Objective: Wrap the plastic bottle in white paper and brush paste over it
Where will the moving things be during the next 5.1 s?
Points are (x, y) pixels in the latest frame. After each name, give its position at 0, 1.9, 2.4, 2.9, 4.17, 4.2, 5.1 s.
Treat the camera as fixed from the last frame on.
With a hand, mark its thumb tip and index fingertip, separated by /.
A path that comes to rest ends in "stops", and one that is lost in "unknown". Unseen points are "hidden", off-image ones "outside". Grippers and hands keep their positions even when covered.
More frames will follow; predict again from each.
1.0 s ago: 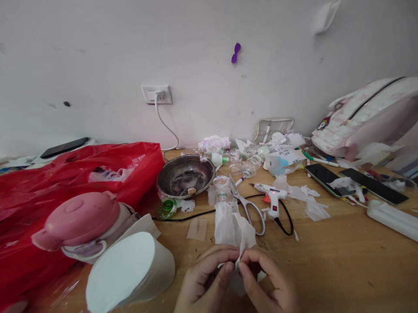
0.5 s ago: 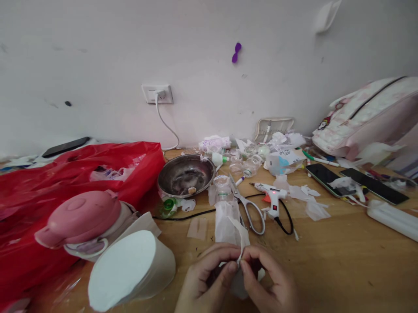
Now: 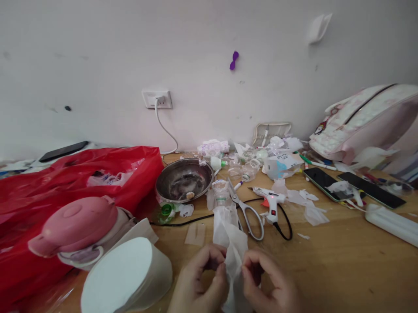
white tissue paper sheet: (234, 265) hidden hidden (306, 289) (232, 237) stops

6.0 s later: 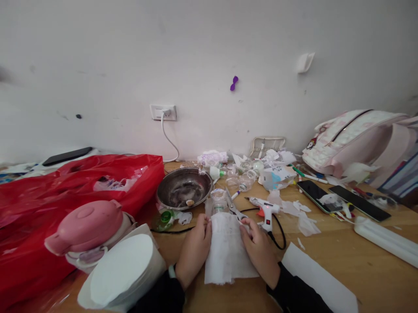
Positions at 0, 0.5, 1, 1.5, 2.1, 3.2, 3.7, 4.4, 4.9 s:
clear plastic bottle covered in paper: (220, 209) (220, 209) (224, 230) (225, 232) (240, 225) (246, 225) (215, 232) (219, 239) (221, 243)
white tissue paper sheet: (228, 248) (230, 248) (223, 241) (225, 239) (235, 240) (242, 239) (217, 246) (221, 256) (219, 260)
left hand: (211, 221)/(212, 224) (208, 220)/(206, 212) (225, 235)/(213, 213) (231, 239)/(212, 212) (227, 236)/(225, 226) (228, 233)/(225, 241) (201, 209)/(227, 209) (214, 214)/(231, 225) (212, 215)/(235, 241)
right hand: (242, 227)/(238, 224) (251, 226)/(253, 215) (228, 237)/(233, 213) (239, 226)/(232, 213) (253, 212)/(237, 214) (257, 209)/(241, 219) (229, 214)/(221, 210) (232, 206)/(219, 208) (234, 214)/(232, 244)

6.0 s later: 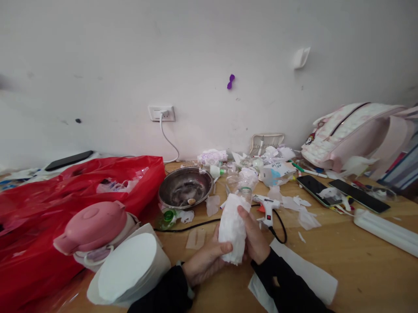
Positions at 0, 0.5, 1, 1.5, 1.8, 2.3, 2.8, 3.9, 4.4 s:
clear plastic bottle covered in paper: (236, 219) (231, 214) (229, 197) (227, 196) (228, 198) (221, 207) (221, 201) (186, 191) (198, 193)
white tissue paper sheet: (233, 228) (228, 222) (229, 204) (227, 202) (227, 202) (220, 214) (220, 210) (190, 200) (201, 200)
wooden-handled paintbrush: (191, 200) (191, 200) (189, 197) (185, 199) (184, 197) (214, 168) (248, 180) (230, 205) (251, 196)
left hand: (234, 247)/(243, 231) (238, 240)/(238, 223) (233, 235)/(224, 220) (235, 232)/(219, 214) (233, 228)/(221, 213) (227, 224)/(221, 215) (225, 226)/(216, 207) (213, 213)/(186, 206) (217, 216)/(195, 206)
right hand: (238, 205)/(232, 211) (233, 203)/(241, 193) (186, 200)/(187, 201) (188, 201)/(184, 198) (190, 203)/(185, 197) (233, 179)/(235, 181) (240, 202)/(240, 201) (250, 209)/(236, 202) (255, 205)/(244, 196)

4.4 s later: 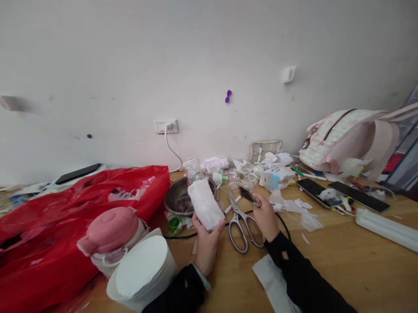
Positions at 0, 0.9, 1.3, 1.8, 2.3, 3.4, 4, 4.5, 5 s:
clear plastic bottle covered in paper: (203, 197) (208, 198) (212, 198) (222, 201) (228, 202) (212, 200) (217, 198) (220, 201) (214, 199)
white tissue paper sheet: (206, 204) (209, 205) (212, 205) (222, 208) (228, 209) (213, 206) (218, 205) (220, 208) (213, 205)
wooden-handled paintbrush: (253, 199) (251, 202) (236, 214) (257, 202) (251, 205) (240, 208) (248, 200) (246, 196) (254, 197)
left hand: (222, 218)/(200, 210) (224, 220)/(201, 208) (225, 222)/(203, 207) (231, 229)/(220, 209) (238, 235)/(217, 207) (226, 222)/(205, 208) (224, 222)/(215, 208) (218, 221)/(219, 207) (224, 219)/(208, 206)
right hand: (257, 207)/(246, 199) (255, 207)/(245, 198) (253, 209)/(243, 200) (245, 201)/(241, 201) (240, 202)/(237, 205) (257, 207)/(246, 199) (257, 204)/(249, 198) stops

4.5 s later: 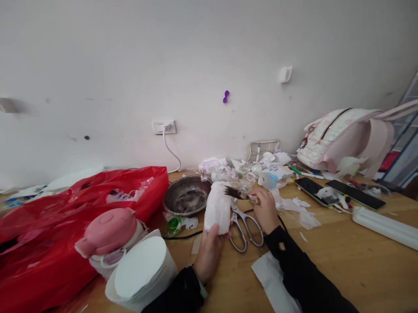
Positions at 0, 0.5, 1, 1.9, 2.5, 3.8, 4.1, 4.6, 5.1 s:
clear plastic bottle covered in paper: (219, 201) (212, 199) (213, 197) (210, 197) (213, 198) (215, 200) (219, 200) (234, 211) (229, 230)
white tissue paper sheet: (218, 208) (212, 204) (214, 204) (211, 204) (213, 205) (214, 207) (217, 205) (234, 219) (236, 240)
wooden-handled paintbrush: (245, 196) (252, 196) (247, 208) (236, 213) (238, 208) (240, 200) (256, 178) (250, 191) (233, 201)
left hand: (216, 221)/(218, 207) (223, 219)/(207, 206) (222, 221)/(203, 203) (214, 224)/(201, 204) (212, 229)/(206, 205) (216, 226)/(206, 205) (221, 223)/(205, 204) (220, 228)/(218, 211) (219, 219)/(219, 219)
right hand: (256, 201)/(248, 196) (256, 203)/(246, 198) (252, 207)/(243, 203) (251, 208)/(240, 205) (256, 205)/(247, 203) (257, 202)/(253, 199) (243, 199)/(244, 203) (237, 204)/(235, 201) (227, 225)/(228, 220)

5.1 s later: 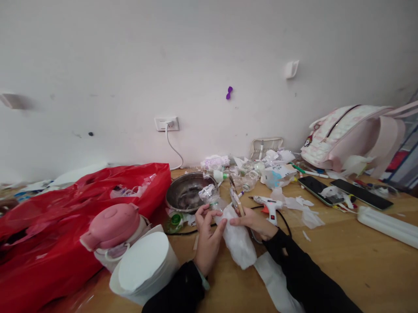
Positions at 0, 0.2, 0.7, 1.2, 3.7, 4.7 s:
clear plastic bottle covered in paper: (231, 227) (231, 227) (230, 227) (230, 225) (227, 236) hidden
white tissue paper sheet: (238, 237) (238, 237) (237, 237) (236, 235) (229, 250) hidden
wooden-handled paintbrush: (236, 198) (236, 198) (236, 199) (237, 199) (246, 209) (259, 212)
left hand: (221, 217)/(221, 216) (217, 214)/(217, 219) (215, 214)/(215, 217) (215, 212)/(212, 213) (222, 213)/(235, 217) unknown
right hand: (229, 223)/(231, 217) (229, 222)/(231, 217) (229, 222)/(229, 217) (231, 220)/(233, 214) (255, 192)/(262, 194) (259, 187)/(259, 193)

